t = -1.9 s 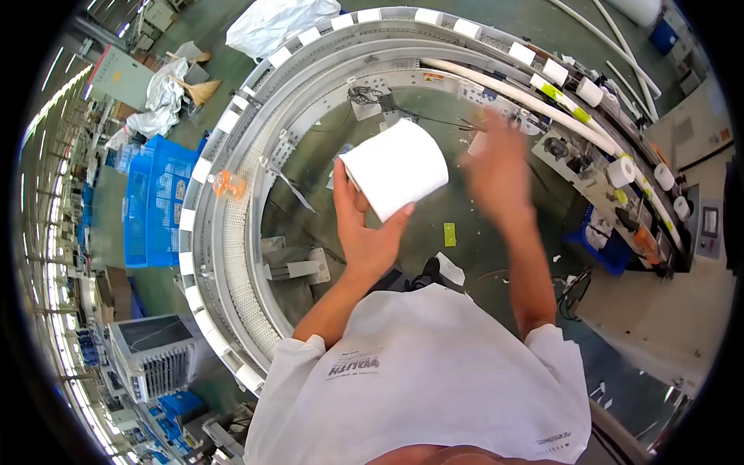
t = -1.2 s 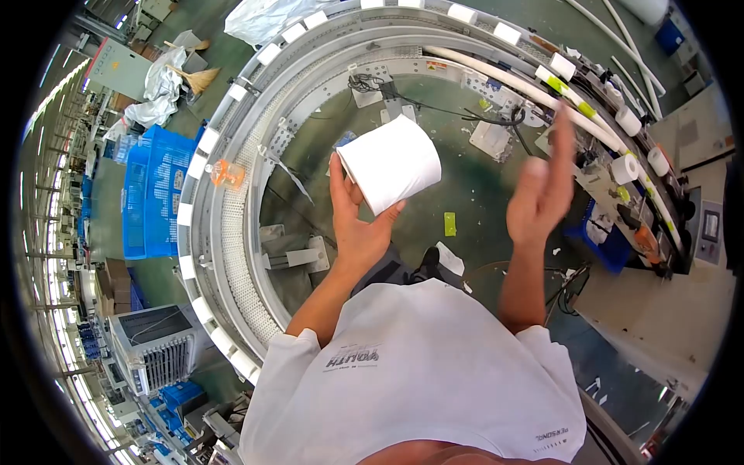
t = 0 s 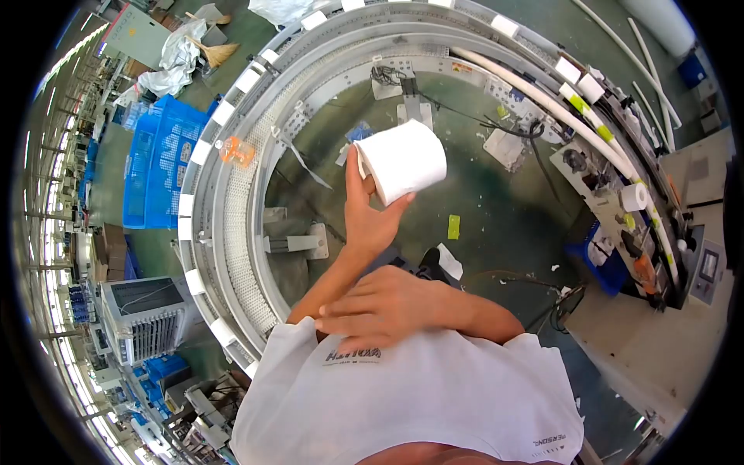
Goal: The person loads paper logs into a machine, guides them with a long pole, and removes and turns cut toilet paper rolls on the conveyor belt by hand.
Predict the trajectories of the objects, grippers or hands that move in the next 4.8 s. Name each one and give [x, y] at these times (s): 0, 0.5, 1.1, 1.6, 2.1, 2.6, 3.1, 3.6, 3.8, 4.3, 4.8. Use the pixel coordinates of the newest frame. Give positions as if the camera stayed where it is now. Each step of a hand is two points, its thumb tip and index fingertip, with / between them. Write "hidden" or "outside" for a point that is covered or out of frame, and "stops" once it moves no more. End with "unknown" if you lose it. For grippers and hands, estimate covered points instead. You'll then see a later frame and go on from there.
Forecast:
white toilet paper roll: [401, 160] [409, 162] [413, 166] [401, 167] [411, 117] [430, 124] [422, 151] [407, 145] [425, 149] [472, 93] [436, 42]
white toilet paper roll: hidden hidden hidden hidden [585, 80] [585, 80] [585, 80] [585, 80] [585, 80] [585, 80] [579, 62]
left hand: [410, 194]/[351, 149] [415, 207]/[354, 147] [416, 207]/[349, 144] [400, 206]/[349, 155] [403, 147]/[412, 103] [416, 165]/[336, 87] [438, 180]/[387, 115] [428, 174]/[384, 122] [448, 180]/[417, 139] [470, 107]/[440, 81] [434, 36]/[421, 40]
right hand: [367, 257]/[364, 241] [436, 187]/[449, 140] [456, 209]/[488, 144] [535, 156]/[540, 130] [456, 101]/[430, 98] [467, 106]/[436, 101] [517, 128]/[509, 109] [518, 139]/[517, 115] [475, 157]/[463, 145] [488, 111]/[500, 87] [567, 63]/[567, 61]

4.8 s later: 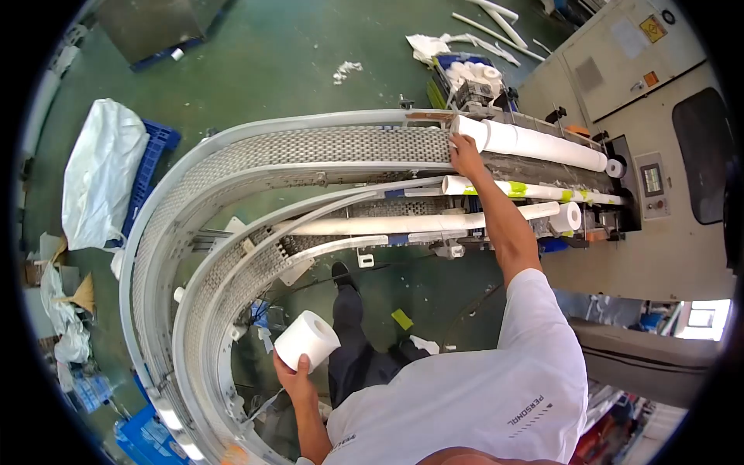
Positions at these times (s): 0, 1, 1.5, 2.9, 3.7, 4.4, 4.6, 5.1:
white toilet paper roll: [307, 342] [369, 259] [383, 275] [406, 265] [429, 309] [421, 321] [421, 321] [438, 303]
left hand: [306, 356]/[283, 343] [300, 255]/[338, 241] [319, 278]/[352, 264] [351, 299]/[364, 254] [368, 311]/[397, 278] [351, 297]/[387, 271] [345, 299]/[387, 270] [425, 346]/[361, 259]
right hand: [453, 148]/[449, 140] [559, 189]/[542, 142] [501, 359]/[505, 349] [544, 339]/[587, 294] [472, 354]/[496, 258] [467, 349]/[509, 270] [466, 350]/[501, 271] [494, 338]/[527, 244]

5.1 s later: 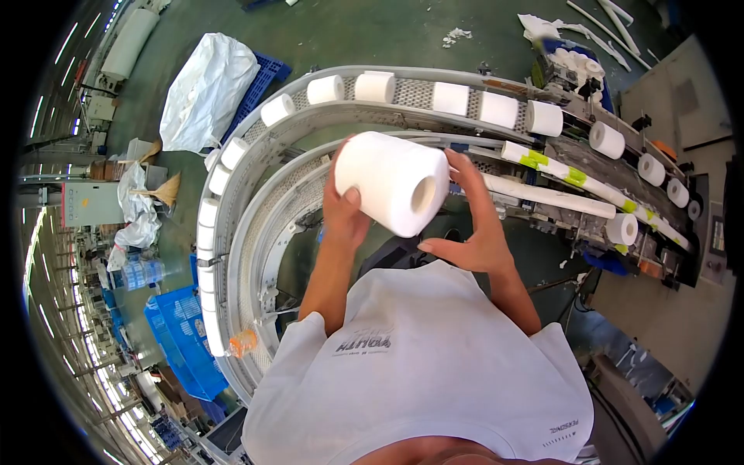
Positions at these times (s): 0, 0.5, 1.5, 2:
white toilet paper roll: [392, 183] [410, 171] [407, 165] [399, 154]
left hand: [357, 190]/[356, 144] [408, 219]/[336, 149] [408, 208]/[340, 148] [403, 200]/[339, 155]
right hand: [430, 232]/[461, 154] [433, 214]/[458, 143] [445, 210]/[482, 136] [517, 187]/[532, 139]

